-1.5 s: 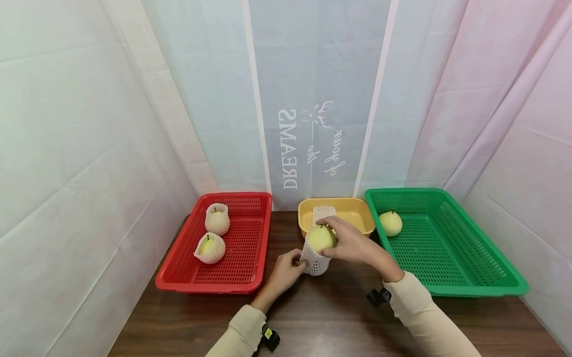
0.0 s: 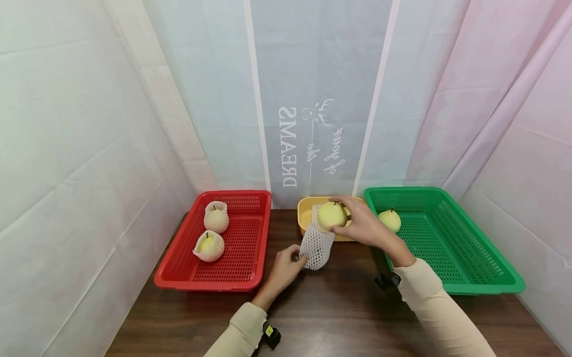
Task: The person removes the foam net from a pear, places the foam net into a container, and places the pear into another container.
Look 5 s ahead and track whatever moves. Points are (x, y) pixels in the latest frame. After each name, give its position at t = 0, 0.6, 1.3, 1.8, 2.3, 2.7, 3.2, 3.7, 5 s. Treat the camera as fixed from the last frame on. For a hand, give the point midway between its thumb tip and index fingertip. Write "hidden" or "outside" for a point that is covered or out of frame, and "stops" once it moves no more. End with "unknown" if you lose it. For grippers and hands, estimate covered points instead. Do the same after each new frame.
yellow pear: (333, 216) (339, 211) (348, 208) (356, 204) (364, 201) (371, 199) (379, 198) (389, 198) (410, 198)
white foam net: (316, 247) (315, 241) (317, 236) (321, 230) (326, 225) (328, 221) (330, 217) (333, 211) (339, 206)
left hand: (311, 259) (310, 252) (314, 248) (319, 243) (324, 236) (326, 233) (329, 228) (331, 223) (338, 218)
right hand: (335, 215) (342, 210) (351, 207) (360, 202) (368, 199) (376, 196) (385, 194) (395, 193) (418, 193)

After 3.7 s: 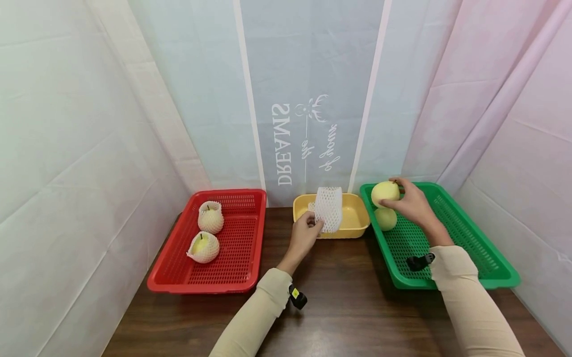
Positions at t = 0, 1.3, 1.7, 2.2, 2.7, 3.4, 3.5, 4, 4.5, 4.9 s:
yellow pear: (385, 194) (405, 194) (408, 198) (409, 204) (408, 210) (409, 216) (409, 217) (408, 222) stops
right hand: (390, 190) (414, 189) (417, 192) (419, 200) (417, 207) (417, 212) (416, 214) (416, 218) stops

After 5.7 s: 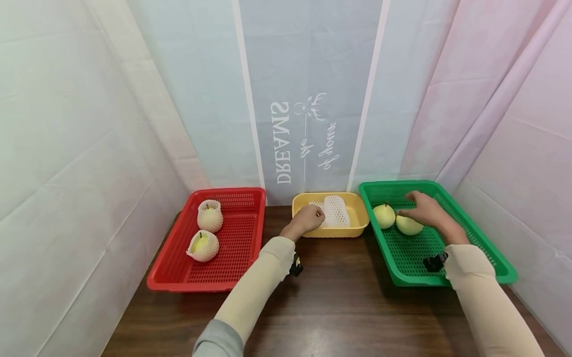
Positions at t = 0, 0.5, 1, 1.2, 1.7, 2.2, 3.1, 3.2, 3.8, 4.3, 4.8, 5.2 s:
left hand: (324, 222) (330, 220) (333, 217) (330, 219) (323, 221) (313, 221) (292, 213) (290, 213) (276, 209) (266, 204) (257, 202) (251, 201)
right hand: (410, 205) (399, 201) (389, 205) (384, 207) (370, 209) (353, 213) (321, 222) (318, 221) (298, 224) (290, 224) (280, 224) (275, 225)

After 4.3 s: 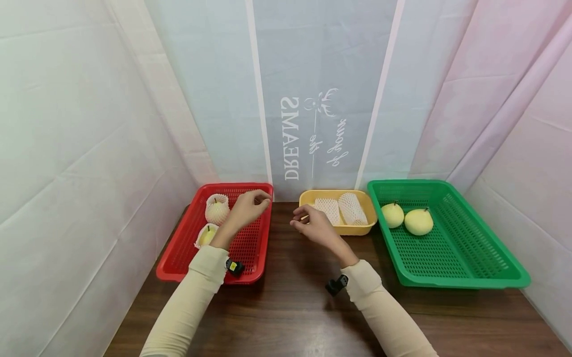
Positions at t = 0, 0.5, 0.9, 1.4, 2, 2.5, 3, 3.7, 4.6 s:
left hand: (274, 200) (265, 198) (258, 197) (250, 193) (239, 193) (233, 196) (224, 199) (224, 203) (226, 208)
right hand: (297, 221) (287, 221) (282, 221) (277, 221) (271, 222) stops

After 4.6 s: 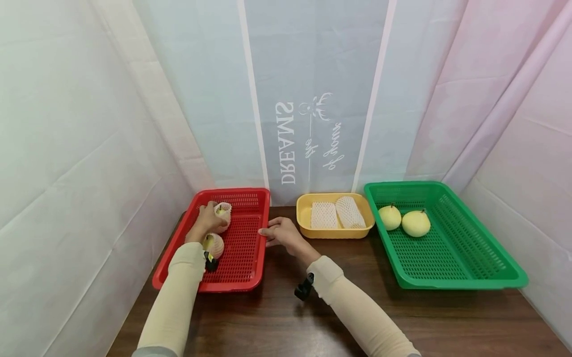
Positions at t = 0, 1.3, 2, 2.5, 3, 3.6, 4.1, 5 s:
pear in white foam net: (220, 216) (222, 217) (224, 213) (229, 209) (236, 208) (239, 208) (242, 210) (250, 212)
left hand: (223, 213) (224, 215) (227, 208) (233, 205) (240, 204) (245, 206) (248, 207) (257, 209)

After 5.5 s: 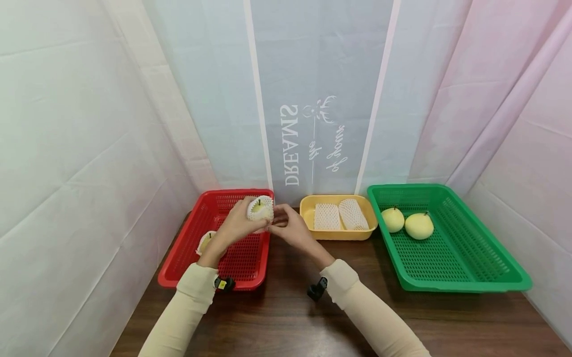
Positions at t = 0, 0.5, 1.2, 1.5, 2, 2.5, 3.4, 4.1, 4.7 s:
pear in white foam net: (259, 212) (264, 214) (271, 215) (275, 217) (282, 219) (289, 222) (302, 229) (310, 239) (313, 247)
left hand: (267, 212) (272, 213) (279, 216) (281, 220) (288, 223) (296, 227) (307, 233) (316, 241) (320, 250)
right hand: (272, 219) (277, 221) (284, 221) (289, 223) (297, 224) (303, 228) (317, 235) (324, 244) (329, 251)

